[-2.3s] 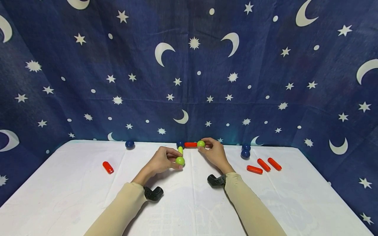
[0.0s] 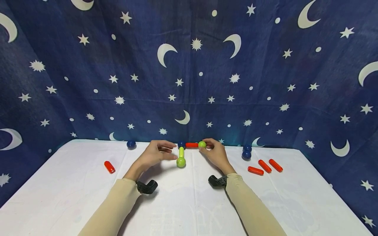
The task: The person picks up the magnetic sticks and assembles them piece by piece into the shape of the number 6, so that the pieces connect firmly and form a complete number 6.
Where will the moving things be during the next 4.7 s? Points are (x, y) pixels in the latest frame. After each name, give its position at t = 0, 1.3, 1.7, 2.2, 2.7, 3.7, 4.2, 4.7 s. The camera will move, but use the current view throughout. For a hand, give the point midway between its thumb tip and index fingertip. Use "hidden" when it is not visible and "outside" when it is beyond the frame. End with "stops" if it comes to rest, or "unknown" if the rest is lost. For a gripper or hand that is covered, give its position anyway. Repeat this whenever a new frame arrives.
red magnetic stick: (110, 167) (109, 167) (109, 166) (114, 161) (127, 161) (177, 173) (181, 170) (180, 170)
left hand: (176, 152) (108, 166) (111, 168) (115, 163) (128, 161) (179, 174) (184, 172) (183, 171)

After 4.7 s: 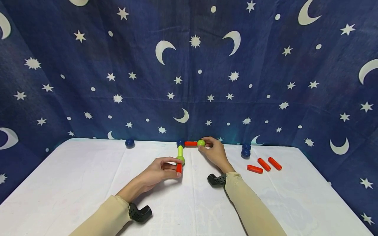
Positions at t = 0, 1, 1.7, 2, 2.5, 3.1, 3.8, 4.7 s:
blue magnetic ball: (129, 144) (129, 144) (129, 144) (129, 144) (129, 144) (136, 149) (155, 154) (177, 177)
left hand: (182, 170) (174, 164) (141, 143) (130, 139) (130, 142) (136, 149) (157, 156) (179, 180)

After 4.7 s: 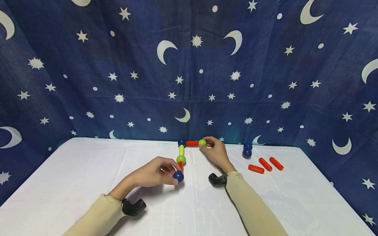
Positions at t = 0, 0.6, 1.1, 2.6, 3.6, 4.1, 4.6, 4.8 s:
left hand: (180, 179) (182, 185) (181, 182) (184, 160) stops
right hand: (203, 144) (203, 144) (203, 144) (203, 144) (206, 142) (219, 147) (248, 159) (255, 163)

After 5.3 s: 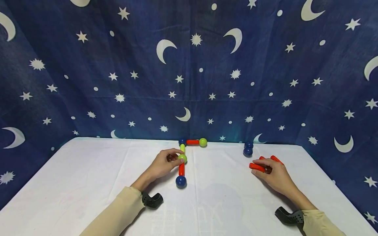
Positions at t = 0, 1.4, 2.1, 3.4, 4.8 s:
red magnetic stick: (257, 168) (209, 159) (194, 159) stops
left hand: (185, 159) (185, 159) (185, 159) (183, 156) (184, 181)
right hand: (255, 168) (207, 161) (191, 160) (192, 159) (193, 156)

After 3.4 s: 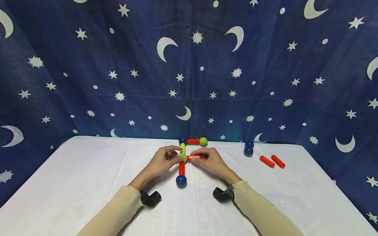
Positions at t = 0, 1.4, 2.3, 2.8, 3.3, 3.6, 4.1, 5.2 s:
red magnetic stick: (267, 162) (267, 162) (267, 162) (267, 162) (268, 162) (257, 160) (211, 173) (195, 180)
left hand: (184, 156) (185, 181) stops
right hand: (192, 158) (193, 156) (242, 151) (268, 157) (269, 162) (256, 161) (209, 175) (193, 182)

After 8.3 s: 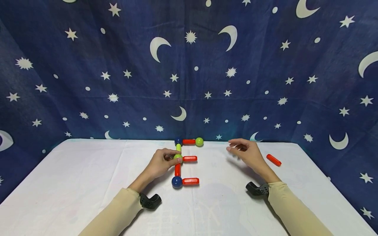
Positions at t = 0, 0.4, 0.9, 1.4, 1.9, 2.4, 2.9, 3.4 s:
blue magnetic ball: hidden (253, 151) (258, 152) (258, 152) (253, 148) (224, 155) (206, 159) (203, 159)
right hand: (230, 146) (247, 140) (256, 149) (257, 151) (251, 146) (222, 154) (204, 158) (201, 158)

